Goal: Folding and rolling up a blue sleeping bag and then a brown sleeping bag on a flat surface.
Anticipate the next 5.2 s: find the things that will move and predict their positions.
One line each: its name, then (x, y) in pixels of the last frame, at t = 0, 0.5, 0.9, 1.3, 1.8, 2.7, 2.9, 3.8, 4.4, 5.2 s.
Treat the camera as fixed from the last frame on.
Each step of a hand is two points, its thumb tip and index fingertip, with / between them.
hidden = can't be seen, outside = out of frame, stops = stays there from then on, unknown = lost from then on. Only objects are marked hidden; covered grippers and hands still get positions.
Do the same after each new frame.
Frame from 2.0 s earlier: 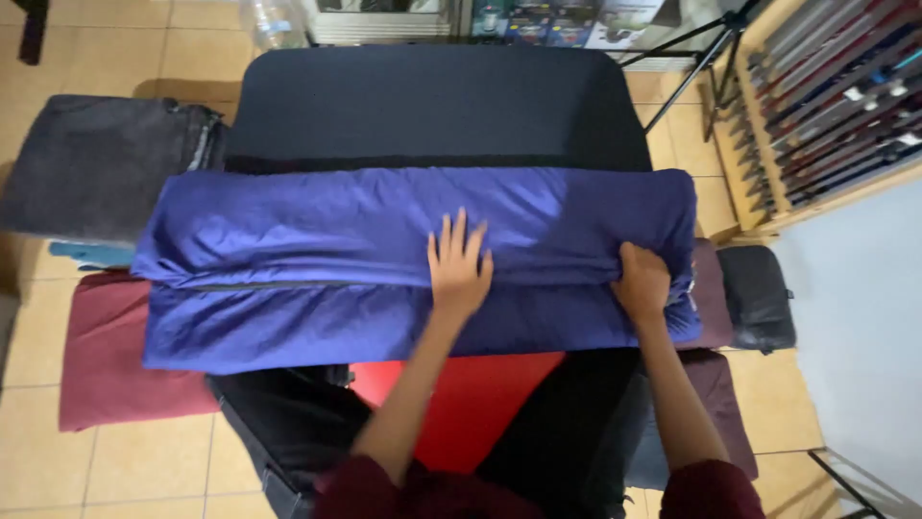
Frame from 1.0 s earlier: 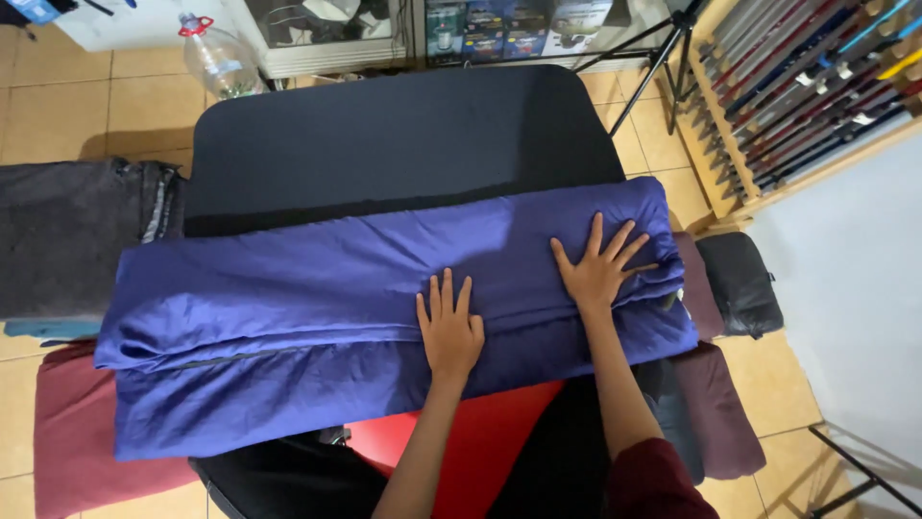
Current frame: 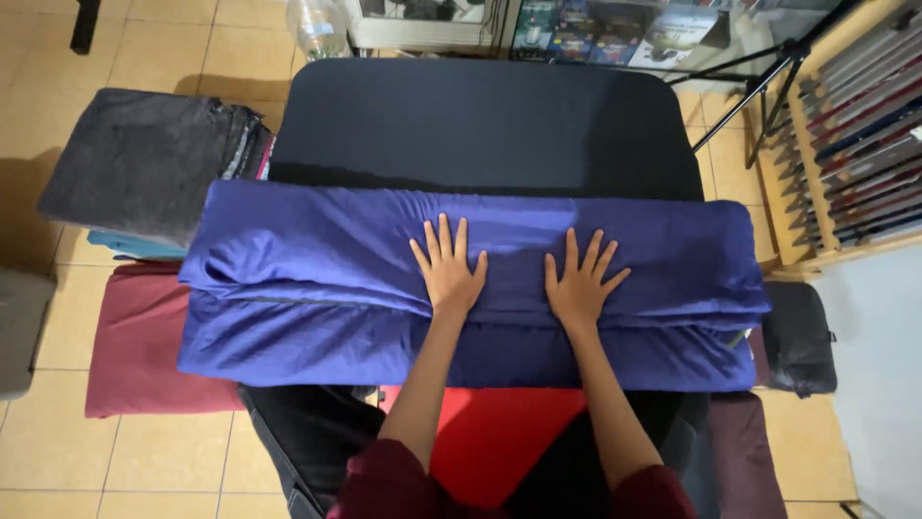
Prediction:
blue sleeping bag: (475, 291) (473, 292) (471, 289) (477, 288) (488, 289) (479, 223) (476, 226) (483, 225) stops
left hand: (483, 255)/(463, 220) (374, 233)/(354, 207) (296, 244)/(267, 215) (268, 239)/(235, 234) (237, 272)/(217, 277) (297, 100)/(280, 68) (347, 138)/(315, 119) (385, 170)/(391, 122) (367, 182)/(368, 181) (403, 185)/(418, 170)
right hand: (550, 256)/(572, 229) (550, 258)/(571, 232) (548, 255)/(570, 229) (547, 255)/(571, 230) (634, 252)/(657, 247) (676, 335)/(697, 342) (675, 331)/(699, 339) (671, 331)/(722, 331) (670, 333)/(713, 332) (571, 297)/(589, 272)

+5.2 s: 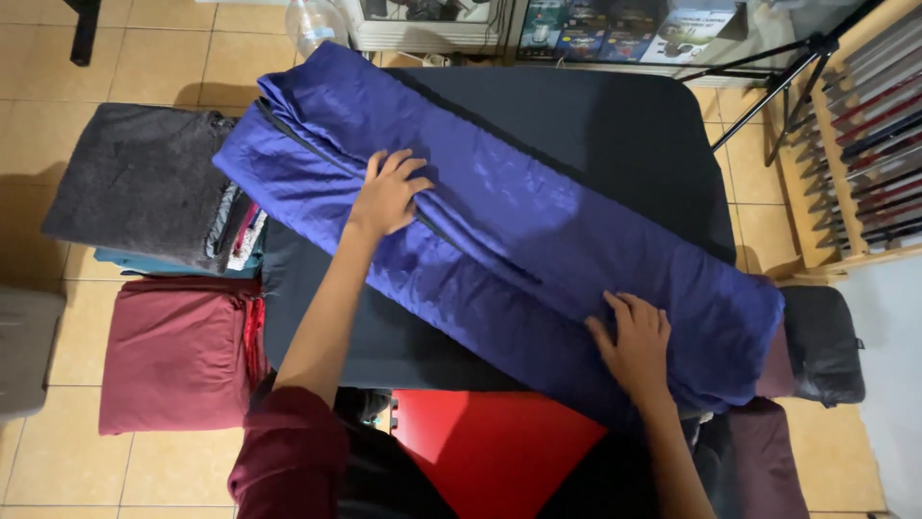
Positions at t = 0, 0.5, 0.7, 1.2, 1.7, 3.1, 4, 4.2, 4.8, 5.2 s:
blue sleeping bag: (497, 242) (496, 247) (492, 247) (495, 243) (486, 240) (492, 245) (498, 250) (497, 247) (497, 245) (466, 228)
left hand: (412, 204)/(427, 188) (400, 223)/(410, 221) (401, 230)/(402, 221) (334, 117)/(268, 132) (269, 135)/(243, 143) (563, 325)/(575, 302) (687, 395)/(682, 370) (683, 386)/(695, 365) (661, 373)/(634, 327) (628, 368)/(608, 338)
right hand: (590, 321)/(609, 294) (592, 340)/(599, 335) (586, 316)/(600, 340) (581, 317)/(582, 291) (582, 313)/(581, 288) (693, 367)/(707, 366) (730, 376)/(729, 371) (747, 368)/(718, 358) (742, 336)/(717, 306) (644, 295)/(623, 280)

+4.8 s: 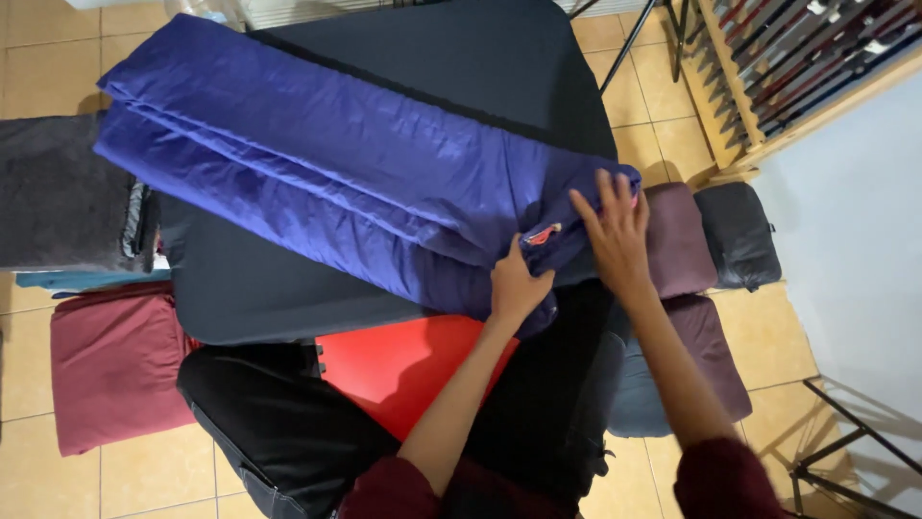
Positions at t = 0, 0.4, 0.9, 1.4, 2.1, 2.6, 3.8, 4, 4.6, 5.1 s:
blue sleeping bag: (367, 176) (347, 171) (334, 162) (334, 165) (335, 175) (328, 169) (321, 171) (308, 169) (298, 180) (300, 180)
left hand: (548, 270)/(522, 235) (519, 273)/(504, 251) (496, 268)/(493, 247) (475, 263)/(454, 245) (451, 266)/(441, 256) (480, 254)/(478, 226) (271, 184)/(240, 155) (245, 197)/(224, 175) (369, 337)/(334, 269) (349, 334)/(333, 281)
right hand: (601, 215)/(570, 191) (528, 204)/(510, 195) (497, 197)/(475, 179) (466, 180)/(483, 182) (462, 197)/(465, 197) (468, 180)/(469, 180) (384, 249)/(409, 252) (340, 259)/(371, 264) (361, 258)/(363, 244) (444, 299)/(402, 253)

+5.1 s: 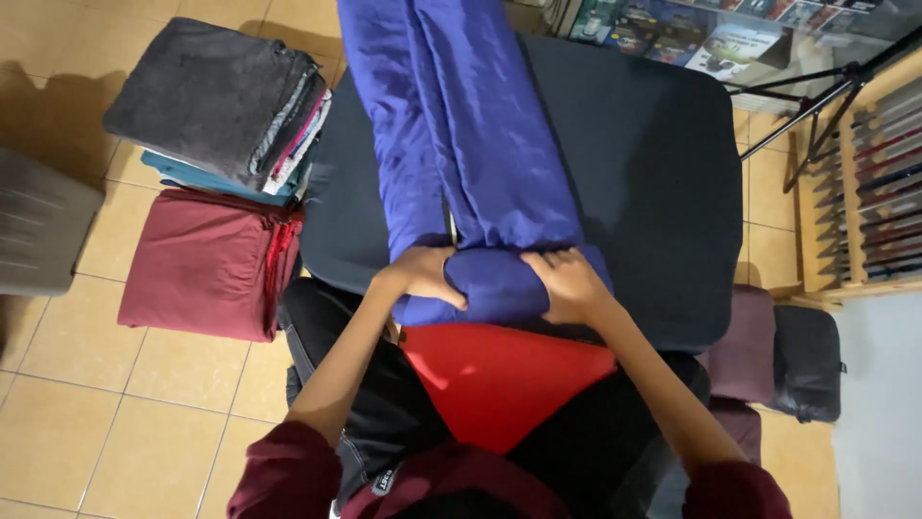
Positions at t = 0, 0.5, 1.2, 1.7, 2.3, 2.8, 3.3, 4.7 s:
blue sleeping bag: (468, 161) (481, 171) (479, 175) (477, 155) (477, 148) (480, 141) (480, 139) (494, 175)
left hand: (471, 313)/(459, 259) (500, 239)/(451, 220) (473, 249)/(460, 243) (455, 244)/(455, 239) (434, 238)/(438, 238) (431, 230)/(438, 234) (437, 294)/(440, 206) (492, 204)/(480, 201)
right hand: (543, 312)/(522, 257) (536, 341)/(520, 282) (535, 320)/(518, 281) (544, 286)/(506, 258) (534, 256)/(511, 226) (467, 255)/(487, 209) (476, 245)/(493, 213) (495, 313)/(488, 240)

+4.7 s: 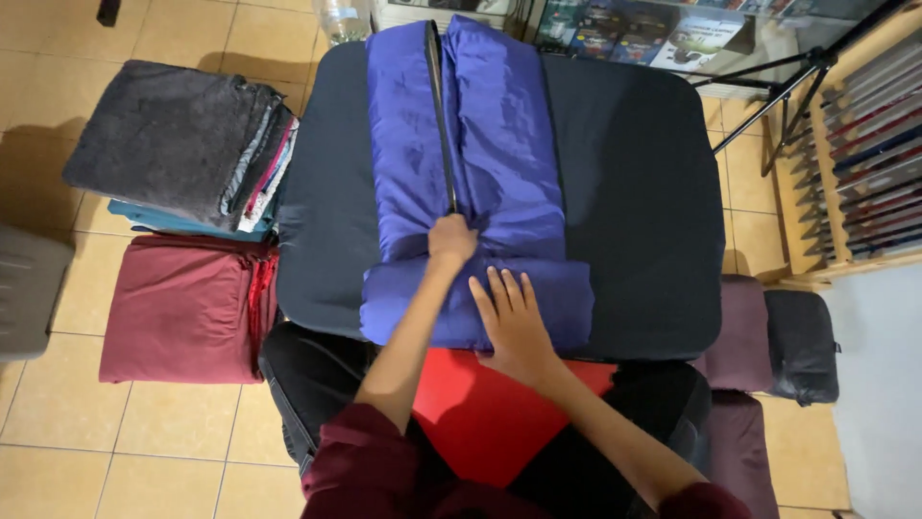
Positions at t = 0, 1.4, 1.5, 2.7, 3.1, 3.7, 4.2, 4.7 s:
blue sleeping bag: (473, 205) (483, 198) (480, 193) (491, 224) (495, 228) (507, 256) (505, 250) (502, 235)
left hand: (475, 230)/(462, 228) (456, 301)/(453, 231) (450, 299)/(446, 234) (514, 169)/(473, 166) (498, 198)/(482, 193) (505, 235)/(492, 239) (517, 237)/(495, 254) (505, 255)/(498, 247)
right hand: (487, 350)/(472, 279) (483, 279)/(472, 233) (487, 268)/(489, 225) (492, 337)/(492, 243) (491, 336)/(500, 254) (511, 297)/(506, 275) (504, 271)/(494, 266) (512, 263)/(518, 216)

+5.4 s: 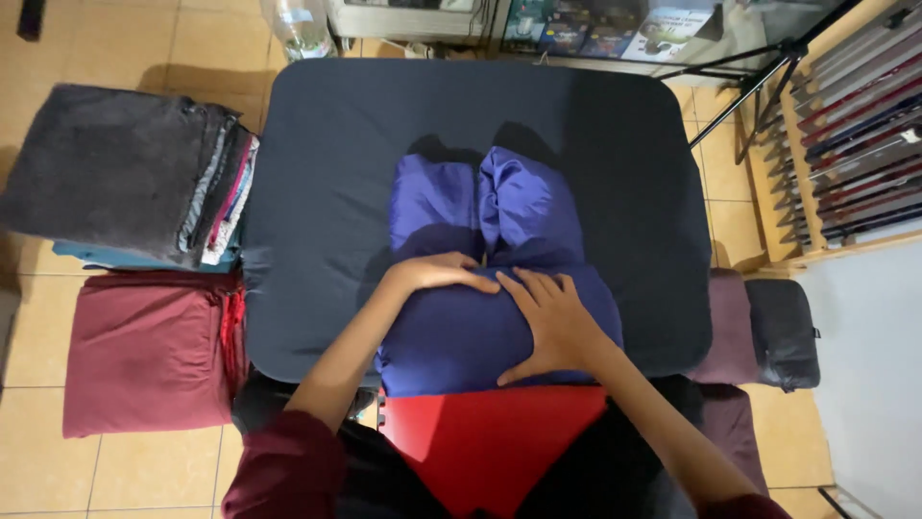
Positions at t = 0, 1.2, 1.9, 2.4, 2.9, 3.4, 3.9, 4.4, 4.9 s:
blue sleeping bag: (494, 288) (487, 270) (487, 274) (488, 274) (484, 272) (492, 268) (496, 323) (504, 303) (502, 300)
left hand: (507, 291)/(489, 278) (455, 196)/(439, 196) (483, 192)/(482, 206) (470, 202)/(465, 199) (461, 207)/(479, 199) (463, 203)/(479, 197) (476, 275)/(485, 274) (498, 243)/(485, 271) (492, 264)/(458, 264)
right hand: (501, 391)/(496, 275) (510, 243)/(508, 221) (493, 199)/(477, 183) (477, 209)/(485, 163) (485, 216)/(487, 179) (511, 361)/(480, 267) (514, 356)/(491, 298) (516, 289)/(498, 281) (507, 272)/(499, 230)

